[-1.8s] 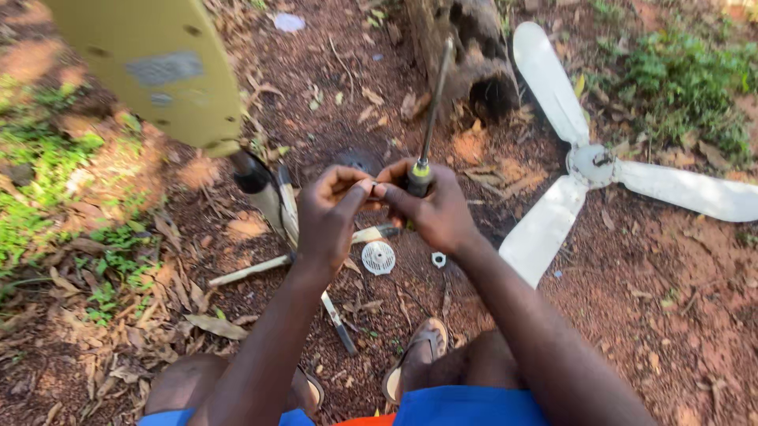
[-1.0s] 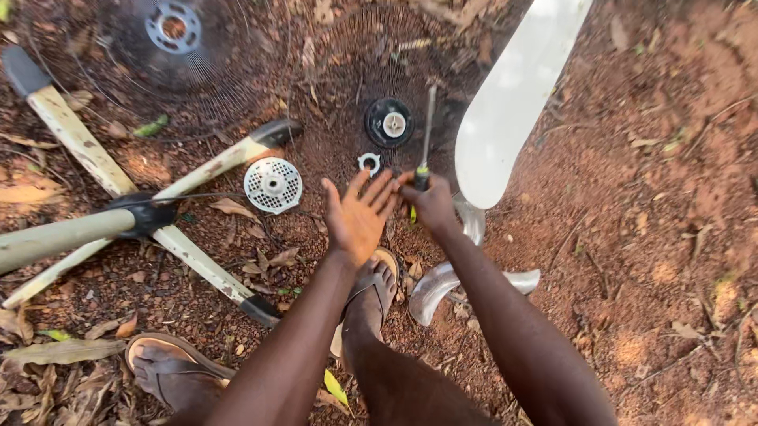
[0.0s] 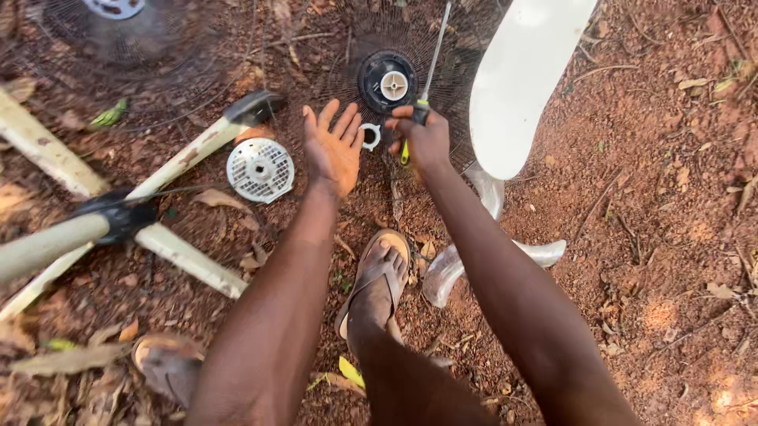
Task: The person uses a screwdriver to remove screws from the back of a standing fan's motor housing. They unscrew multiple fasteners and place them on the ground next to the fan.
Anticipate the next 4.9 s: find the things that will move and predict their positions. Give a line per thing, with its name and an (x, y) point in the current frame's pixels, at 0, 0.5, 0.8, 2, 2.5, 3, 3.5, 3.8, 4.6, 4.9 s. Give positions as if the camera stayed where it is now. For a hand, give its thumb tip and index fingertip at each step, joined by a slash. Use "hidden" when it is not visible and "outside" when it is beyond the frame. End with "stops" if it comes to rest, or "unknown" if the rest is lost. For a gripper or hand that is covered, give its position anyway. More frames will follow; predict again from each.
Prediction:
black and yellow screwdriver: (422, 106) (368, 253) outside hidden hidden hidden hidden hidden hidden hidden
left hand: (306, 108)/(337, 100) (258, 249)/(311, 216) outside/(231, 412) unknown
right hand: (399, 122)/(398, 113) (340, 290)/(313, 266) outside unknown

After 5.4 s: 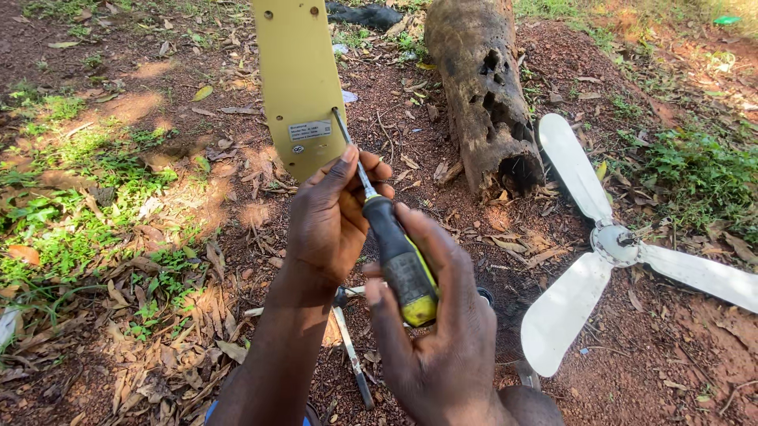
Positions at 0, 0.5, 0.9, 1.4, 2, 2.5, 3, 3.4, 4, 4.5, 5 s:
black and yellow screwdriver: (377, 208) (376, 204) (380, 207) (400, 202) (373, 210) (385, 211) (390, 209) (388, 207) (382, 211) (373, 207) (390, 210)
left hand: (343, 152)/(368, 162) (299, 97)/(244, 35) (309, 95)/(262, 25) (297, 148)/(258, 111) (338, 154)/(351, 160) (341, 159)/(365, 156) (348, 164)/(367, 153) (336, 164)/(365, 149) (347, 164)/(369, 140) (343, 165)/(348, 156) (337, 168)/(351, 152)
right hand: (379, 280)/(423, 214) (374, 274)/(419, 233) (385, 278)/(382, 252) (421, 275)/(428, 245) (387, 291)/(373, 263) (389, 274)/(385, 278) (389, 267)/(405, 237) (391, 268)/(412, 247) (389, 258)/(424, 221) (381, 278)/(384, 251) (393, 271)/(426, 250)

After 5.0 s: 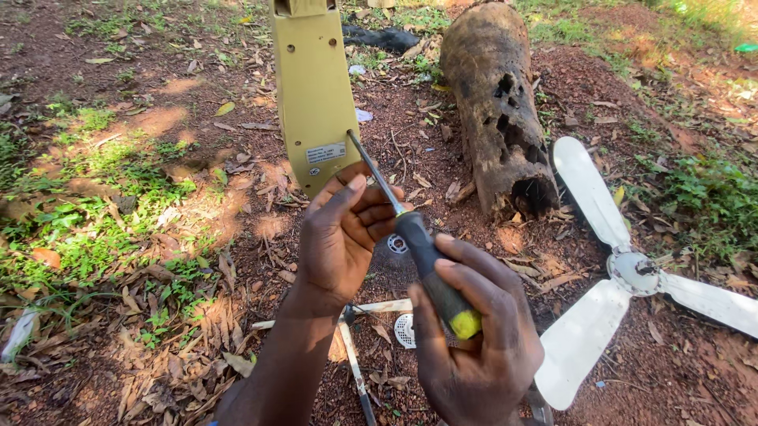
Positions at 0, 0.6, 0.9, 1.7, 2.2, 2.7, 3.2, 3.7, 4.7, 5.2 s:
black and yellow screwdriver: (409, 224) (401, 217) (401, 219) (403, 224) (395, 223) (409, 229) (409, 222) (409, 222) (520, 202) (466, 216)
left hand: (357, 182)/(370, 167) (366, 179)/(383, 161) (369, 177)/(388, 177) (366, 182)/(367, 148) (364, 179)/(362, 140) (385, 185)/(380, 155) (375, 184)/(374, 154) (380, 182)/(395, 159) (318, 156)/(350, 132) (338, 158)/(340, 129)
right hand: (409, 283)/(442, 264) (400, 290)/(451, 245) (412, 287)/(406, 262) (398, 283)/(441, 239) (390, 293)/(433, 237) (406, 288)/(422, 266) (399, 282)/(441, 238) (407, 278)/(483, 235) (521, 269)/(560, 224) (445, 267)/(454, 228)

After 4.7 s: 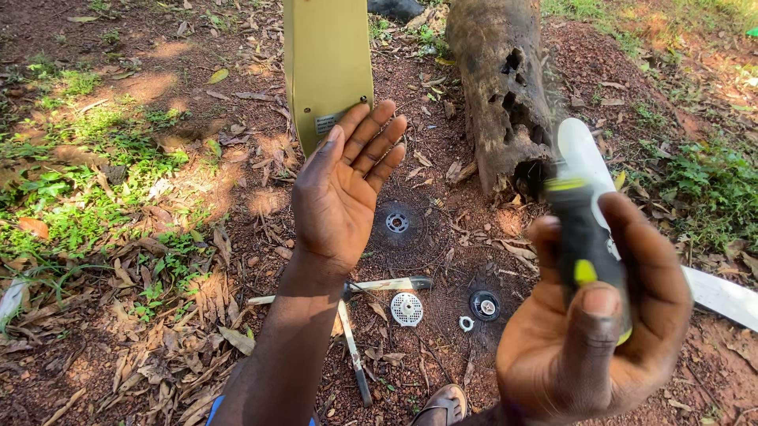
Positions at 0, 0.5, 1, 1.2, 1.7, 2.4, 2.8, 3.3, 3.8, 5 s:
black and yellow screwdriver: (567, 192) (492, 204) (495, 214) (461, 218) (457, 220) (412, 223) (410, 229) (412, 234) (499, 251) (519, 227)
small metal screw: (364, 99) (364, 99) (364, 99) (364, 99) hidden hidden hidden hidden hidden (472, 207)
left hand: (334, 131)/(368, 106) (355, 134)/(357, 103) (343, 132)/(353, 102) (356, 137)/(355, 106) (373, 141)/(359, 101) (302, 132)/(335, 132) (297, 135)/(319, 145) (308, 139)/(289, 136) (392, 173)/(398, 162) (447, 218)/(448, 204)
right hand: (566, 266)/(610, 219) (467, 257)/(477, 216) (467, 264)/(479, 222) (448, 266)/(454, 225) (445, 270)/(450, 225) (406, 267)/(408, 233) (406, 277)/(406, 236) (405, 284)/(408, 239) (449, 251)/(446, 228) (473, 214)/(469, 207)

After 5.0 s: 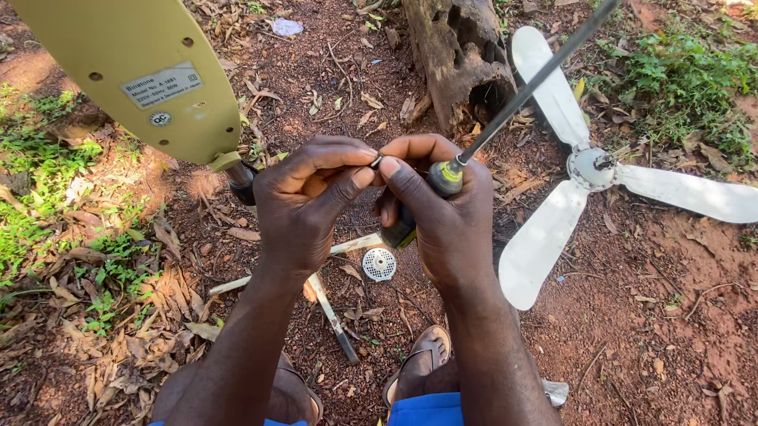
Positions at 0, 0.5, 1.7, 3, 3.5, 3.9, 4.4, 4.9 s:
black and yellow screwdriver: (449, 173) (470, 131) (459, 203) (391, 234) (376, 169) (355, 152) (364, 135) (355, 134)
small metal screw: (377, 162) (417, 136) (443, 198) hidden hidden hidden hidden hidden
left hand: (364, 176)/(363, 159) (411, 152)/(409, 136) (413, 187)/(426, 190) (363, 219)/(375, 212) (220, 70)/outside (268, 33)/outside outside outside
right hand: (391, 167)/(386, 158) (426, 138)/(423, 136) (446, 202)/(445, 202) (410, 264)/(415, 235) (423, 219)/(442, 192) (388, 223)/(404, 196) (387, 205)/(399, 181) (384, 196)/(399, 161)

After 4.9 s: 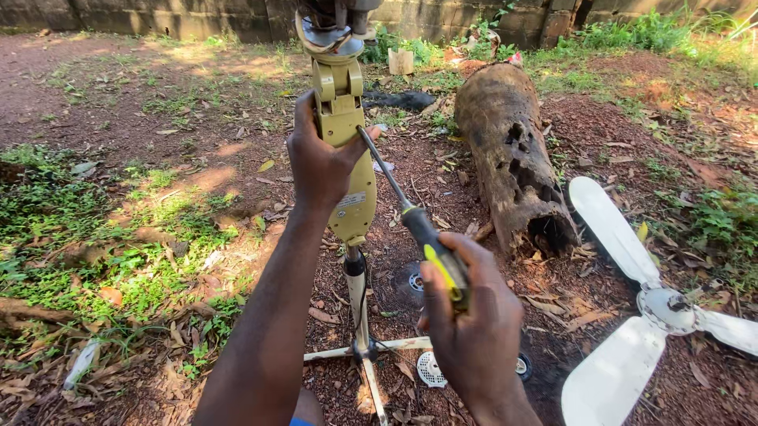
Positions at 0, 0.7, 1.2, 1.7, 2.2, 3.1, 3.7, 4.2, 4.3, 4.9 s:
black and yellow screwdriver: (412, 215) (403, 201) (412, 193) (409, 218) (416, 210) (412, 204) (393, 200) (401, 197) (402, 201) (404, 190)
left hand: (376, 130)/(330, 95) (375, 130)/(334, 99) (378, 126)/(334, 101) (377, 127)/(331, 98) (379, 130)/(338, 103) (376, 122)/(325, 85) (373, 122)/(325, 87) (370, 159)/(374, 161) (372, 148)/(382, 155) (361, 149)/(380, 147)
right hand: (430, 265)/(446, 240) (417, 237)/(433, 218) (434, 227)/(446, 205) (421, 256)/(445, 242) (435, 237)/(459, 222) (427, 241)/(456, 222) (393, 260)/(434, 216) (439, 261)/(412, 224) (436, 264)/(409, 227) (440, 257)/(419, 224)

